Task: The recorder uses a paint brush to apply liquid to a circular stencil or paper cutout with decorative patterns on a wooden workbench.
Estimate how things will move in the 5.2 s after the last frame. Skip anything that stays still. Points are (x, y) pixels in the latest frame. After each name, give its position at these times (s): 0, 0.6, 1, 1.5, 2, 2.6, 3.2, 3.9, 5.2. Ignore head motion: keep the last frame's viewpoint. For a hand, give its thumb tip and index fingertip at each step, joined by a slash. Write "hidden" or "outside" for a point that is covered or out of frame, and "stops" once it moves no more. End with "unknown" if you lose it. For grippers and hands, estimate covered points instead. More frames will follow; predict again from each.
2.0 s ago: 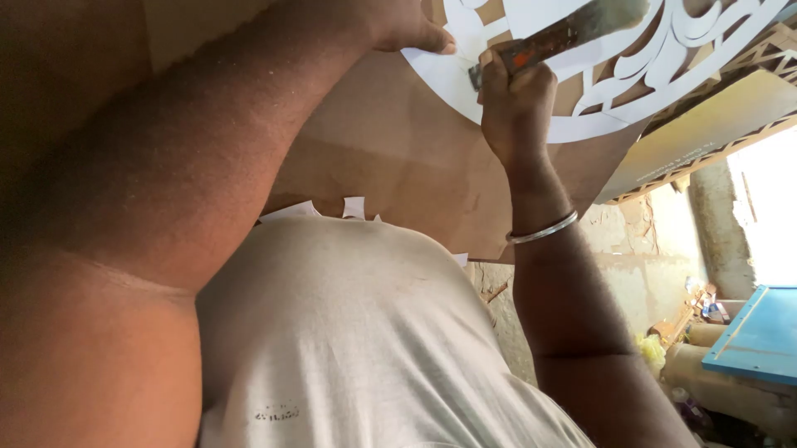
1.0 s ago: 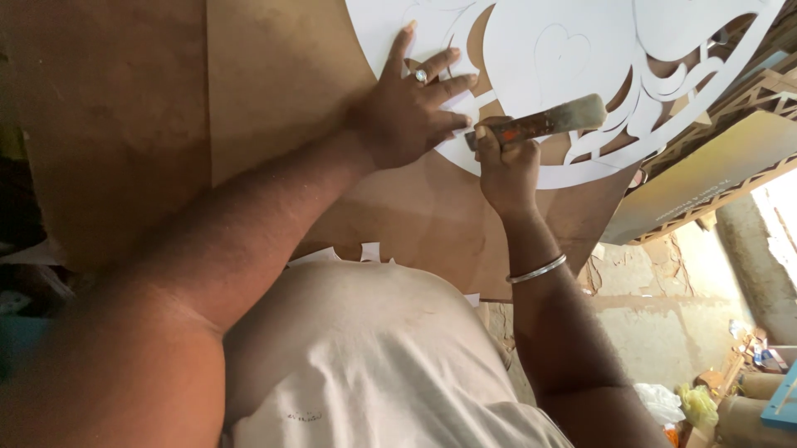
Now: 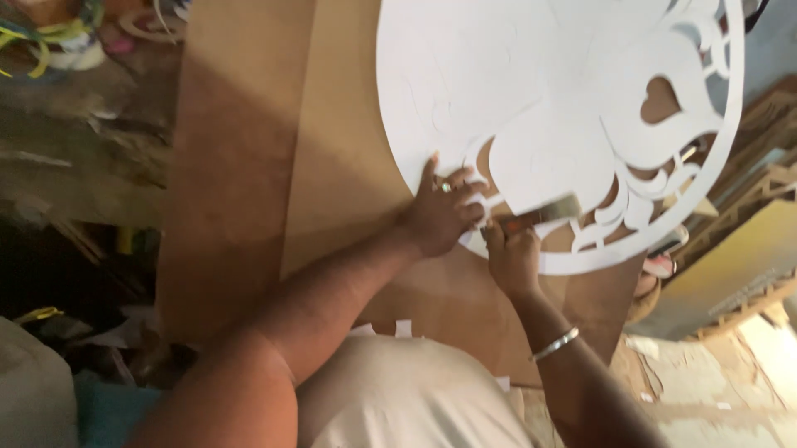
flat metal cutting blade with orange mark: (533, 218) (532, 232) (536, 228) (533, 228) (541, 226) (547, 253) (545, 259) (553, 257) (519, 276)
left hand: (473, 223)/(475, 214) (472, 235)/(478, 218) (472, 237)/(478, 219) (475, 238)/(478, 222) (476, 236)/(485, 215) (477, 229)/(482, 215) (472, 220)/(469, 216) (481, 231)/(479, 222) (453, 237)/(453, 199)
right hand: (491, 223)/(490, 233) (493, 230)/(490, 228) (495, 228)/(493, 227) (494, 229)/(491, 232) (497, 224)/(493, 224) (504, 238)/(503, 232) (502, 244)/(502, 238) (509, 242)/(511, 234) (476, 259)/(476, 253)

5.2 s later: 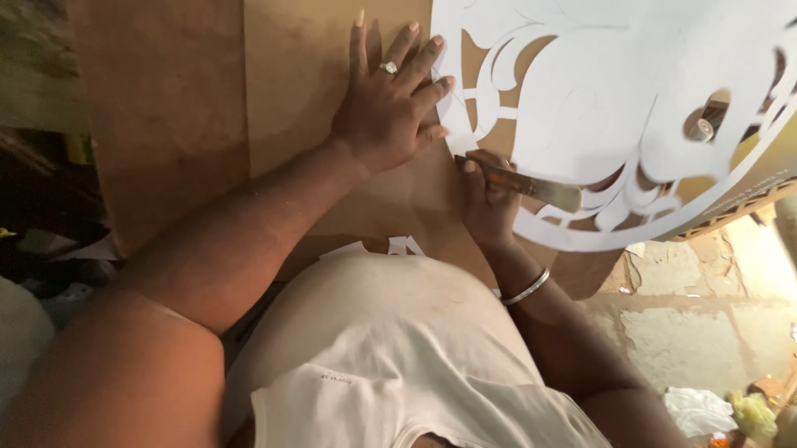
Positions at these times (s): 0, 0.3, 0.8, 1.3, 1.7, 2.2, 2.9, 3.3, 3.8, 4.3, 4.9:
flat metal cutting blade with orange mark: (521, 183) (566, 103) (551, 94) (550, 95) (547, 61) (571, 103) (542, 119) (532, 108) (539, 131) (540, 141) (532, 160)
left hand: (443, 136)/(446, 85) (445, 141)/(446, 77) (446, 137)/(448, 74) (446, 138)/(447, 73) (444, 139)/(447, 77) (444, 137)/(448, 73) (444, 139)/(445, 73) (443, 138)/(445, 74) (446, 138)/(448, 74) (443, 140)/(452, 83) (438, 170)/(459, 125)
right hand: (471, 164)/(471, 155) (506, 95)/(501, 93) (496, 87)/(491, 89) (496, 87)/(490, 89) (491, 80)/(488, 87) (506, 98)/(500, 99) (485, 121)/(483, 122) (478, 118)/(476, 126) (484, 127)/(483, 128) (488, 126)/(487, 121) (496, 129)/(498, 114)

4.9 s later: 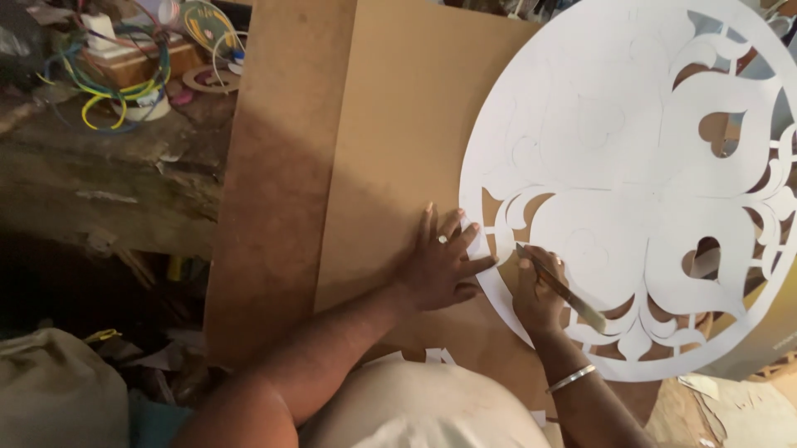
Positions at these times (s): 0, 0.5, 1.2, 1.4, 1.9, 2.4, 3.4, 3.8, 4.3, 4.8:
flat metal cutting blade with orange mark: (560, 289) (554, 286) (556, 346) (557, 361) (569, 365) (642, 347) hidden hidden (669, 202) (670, 261)
round white paper stencil: (638, 189) (638, 189) (638, 189) (638, 189) (638, 189) (638, 189) (674, 186) (667, 96) (580, 141) (568, 199)
left hand: (477, 295)/(493, 260) (475, 296)/(489, 263) (481, 284)/(481, 240) (480, 282)/(478, 231) (481, 283)/(470, 227) (475, 287)/(467, 231) (470, 300)/(465, 250) (474, 308)/(481, 261) (521, 304)/(540, 260) (524, 261)/(530, 221)
right hand: (526, 262)/(526, 250) (523, 257)/(524, 246) (521, 315)/(520, 304) (520, 333)/(521, 322) (546, 323)/(547, 312) (632, 310)/(634, 291) (794, 190)/outside (796, 32)/outside (610, 189)/(610, 183) (625, 240)/(625, 232)

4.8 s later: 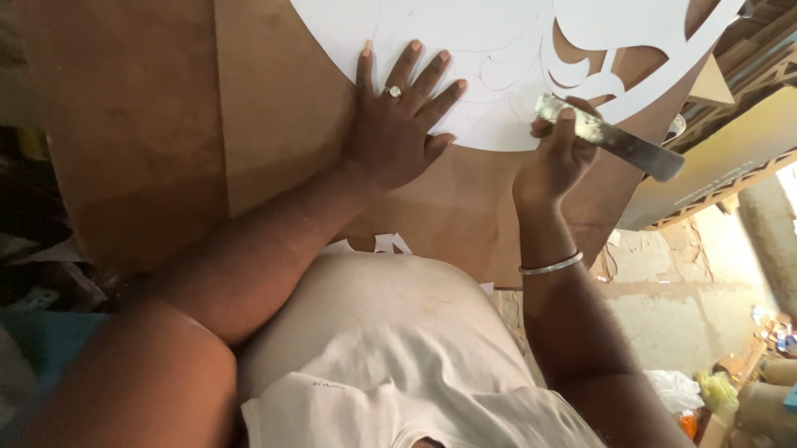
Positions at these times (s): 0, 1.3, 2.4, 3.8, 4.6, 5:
flat metal cutting blade with orange mark: (608, 137) (554, 85) (561, 106) (556, 90) (545, 94) (542, 115)
left hand: (450, 140)/(460, 85) (454, 142)/(453, 69) (447, 145)/(447, 73) (447, 146)/(449, 75) stops
right hand: (566, 111)/(567, 102) (498, 95)/(488, 101) (501, 104)/(494, 103) (499, 99)/(490, 101) (495, 113)/(486, 113) (494, 118)/(491, 117)

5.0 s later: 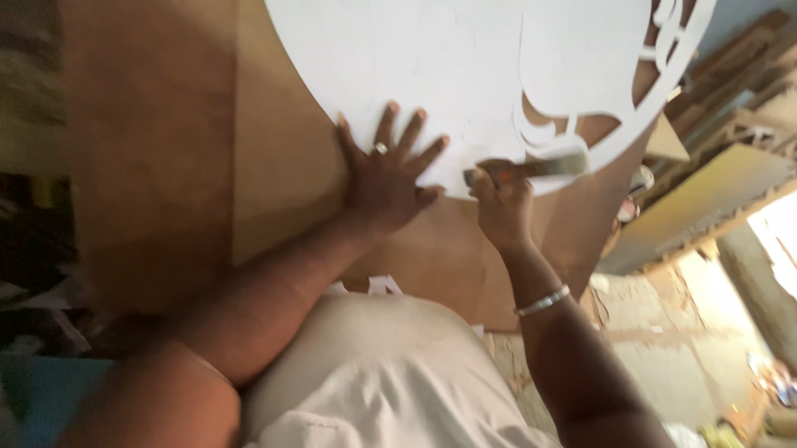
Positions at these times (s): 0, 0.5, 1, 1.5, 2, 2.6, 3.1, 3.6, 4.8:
flat metal cutting blade with orange mark: (526, 169) (498, 257) (438, 274) (500, 192) (513, 136) (509, 132) (509, 132) (508, 129) (500, 118)
round white paper stencil: (492, 68) outside (577, 108) (537, 132) stops
left hand: (440, 194)/(444, 139) (413, 185)/(429, 141) (397, 121)/(406, 71) (405, 185)/(404, 127) (421, 185)/(427, 120) stops
right hand: (484, 171)/(481, 170) (491, 217)/(482, 191) (415, 235)/(405, 210) (457, 172)/(454, 159) (469, 132)/(460, 136) (466, 128)/(458, 135) (465, 129)/(458, 133) (463, 127)/(456, 132) (455, 132)/(451, 142)

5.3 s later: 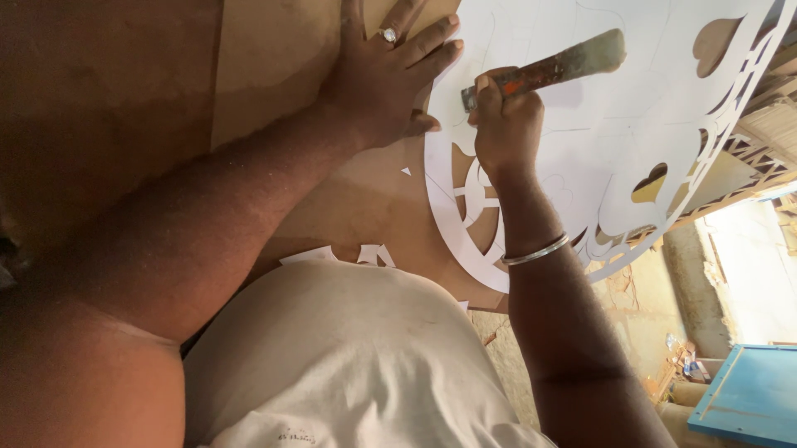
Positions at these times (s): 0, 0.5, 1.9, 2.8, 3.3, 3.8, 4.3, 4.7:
flat metal cutting blade with orange mark: (544, 72) (537, 88) (553, 122) (570, 69) (572, 51) (565, 51) (567, 56) (561, 60)
left hand: (430, 128)/(453, 46) (431, 129)/(453, 44) (432, 133)/(459, 47) (452, 121)/(458, 33) (453, 114)/(454, 31) stops
right hand: (485, 81)/(475, 94) (482, 99)/(471, 106) (498, 117)/(490, 117) (512, 66)/(501, 74) (510, 63)/(499, 73) (502, 67)/(494, 74) (504, 75)/(498, 82) (503, 80)/(497, 89)

